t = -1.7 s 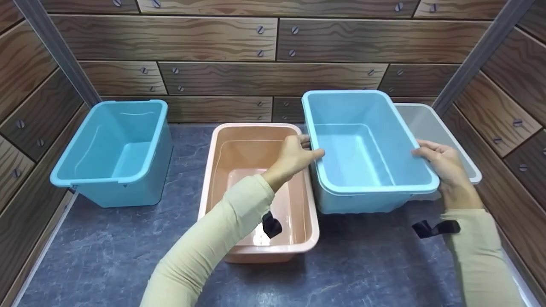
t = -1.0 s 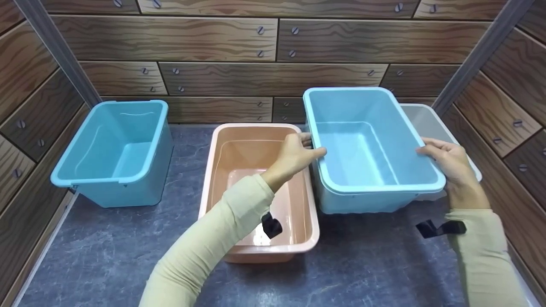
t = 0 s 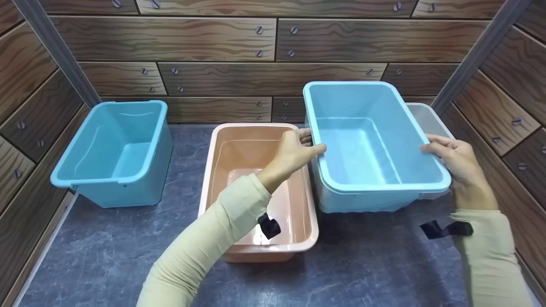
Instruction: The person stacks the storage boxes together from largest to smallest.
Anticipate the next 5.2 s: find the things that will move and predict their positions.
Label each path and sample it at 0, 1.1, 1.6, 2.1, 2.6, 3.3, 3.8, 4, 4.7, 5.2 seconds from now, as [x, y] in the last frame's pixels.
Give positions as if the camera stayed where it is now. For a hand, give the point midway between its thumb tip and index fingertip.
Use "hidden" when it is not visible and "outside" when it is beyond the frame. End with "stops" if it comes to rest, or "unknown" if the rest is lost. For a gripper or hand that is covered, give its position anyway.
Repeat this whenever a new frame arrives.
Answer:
light blue plastic box: [370, 146] [374, 142] [374, 141] [372, 141] [371, 141] [367, 140] [363, 141] [361, 141] [356, 142] [353, 141]
left hand: [328, 144] [329, 138] [330, 137] [326, 136] [325, 136] [318, 135] [314, 135] [312, 136] [306, 136] [302, 136]
right hand: [422, 147] [429, 142] [430, 142] [427, 142] [426, 141] [421, 141] [418, 141] [416, 142] [412, 142] [409, 142]

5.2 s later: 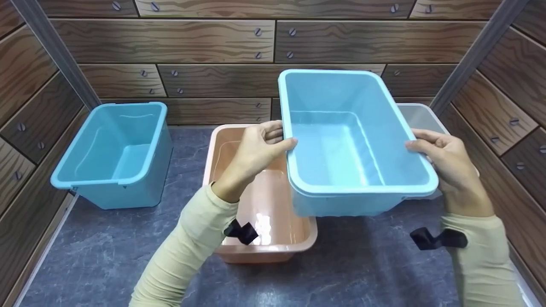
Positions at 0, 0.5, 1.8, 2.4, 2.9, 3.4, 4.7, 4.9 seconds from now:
light blue plastic box: [351, 142] [347, 142] [338, 144] [333, 144] [328, 144] [323, 145] [310, 145] [308, 145]
left hand: [300, 137] [297, 137] [288, 140] [281, 139] [276, 139] [271, 139] [258, 140] [256, 140]

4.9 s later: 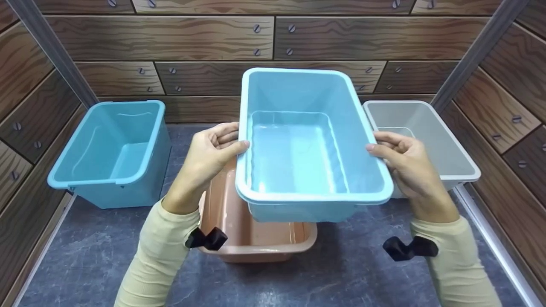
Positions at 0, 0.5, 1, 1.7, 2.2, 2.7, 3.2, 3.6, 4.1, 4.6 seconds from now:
light blue plastic box: [308, 144] [303, 145] [298, 146] [291, 146] [287, 147] [283, 148] [278, 150] [274, 151] [269, 152] [266, 153]
left hand: [255, 139] [250, 140] [244, 140] [239, 141] [235, 142] [232, 142] [227, 143] [223, 144] [218, 146] [215, 148]
right hand: [372, 147] [367, 146] [362, 147] [358, 148] [353, 148] [350, 149] [343, 150] [340, 151] [335, 152] [331, 152]

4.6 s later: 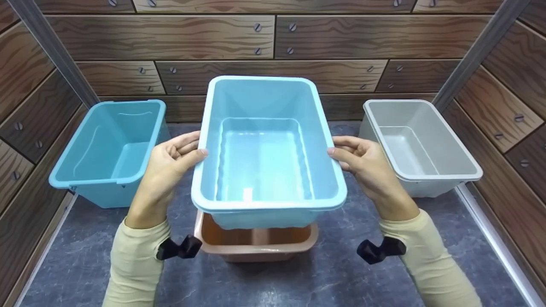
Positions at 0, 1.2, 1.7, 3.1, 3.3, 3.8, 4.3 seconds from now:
light blue plastic box: [267, 153] [263, 158] [261, 160] [258, 164] stops
left hand: [216, 147] [214, 154] [214, 155] [213, 161] [212, 162] stops
right hand: [332, 151] [327, 155] [325, 157] [321, 162] [321, 164] [321, 165] [318, 169]

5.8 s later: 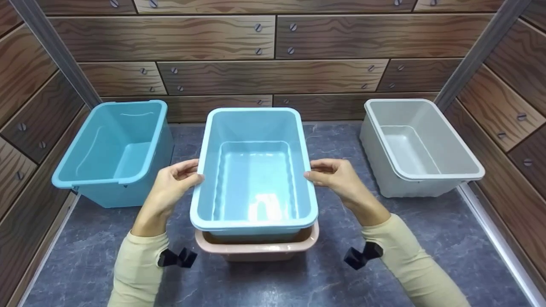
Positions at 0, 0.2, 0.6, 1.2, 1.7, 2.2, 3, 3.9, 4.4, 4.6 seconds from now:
left hand: [212, 173] [213, 174] [213, 175] [214, 177] [215, 179] [214, 182] [217, 184] stops
right hand: [313, 174] [314, 174] [313, 177] [313, 179] [312, 181] [311, 183] stops

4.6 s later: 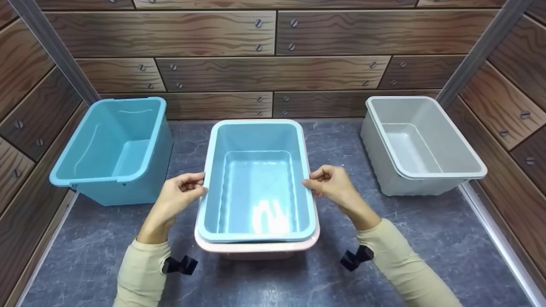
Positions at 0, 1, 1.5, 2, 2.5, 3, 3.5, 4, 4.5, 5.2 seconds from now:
light blue plastic box: [256, 181] [258, 180] [276, 169] [287, 164] [294, 164] stops
pink plastic box: [258, 248] [258, 248] [278, 234] [290, 227] [296, 227] stops
left hand: [215, 186] [217, 184] [235, 175] [247, 169] [252, 170] [252, 170] [248, 170] [250, 169] [258, 173] [280, 183]
right hand: [314, 185] [315, 179] [330, 170] [340, 165] [346, 166] [347, 168] [359, 168] [384, 162] [402, 164] [403, 168]

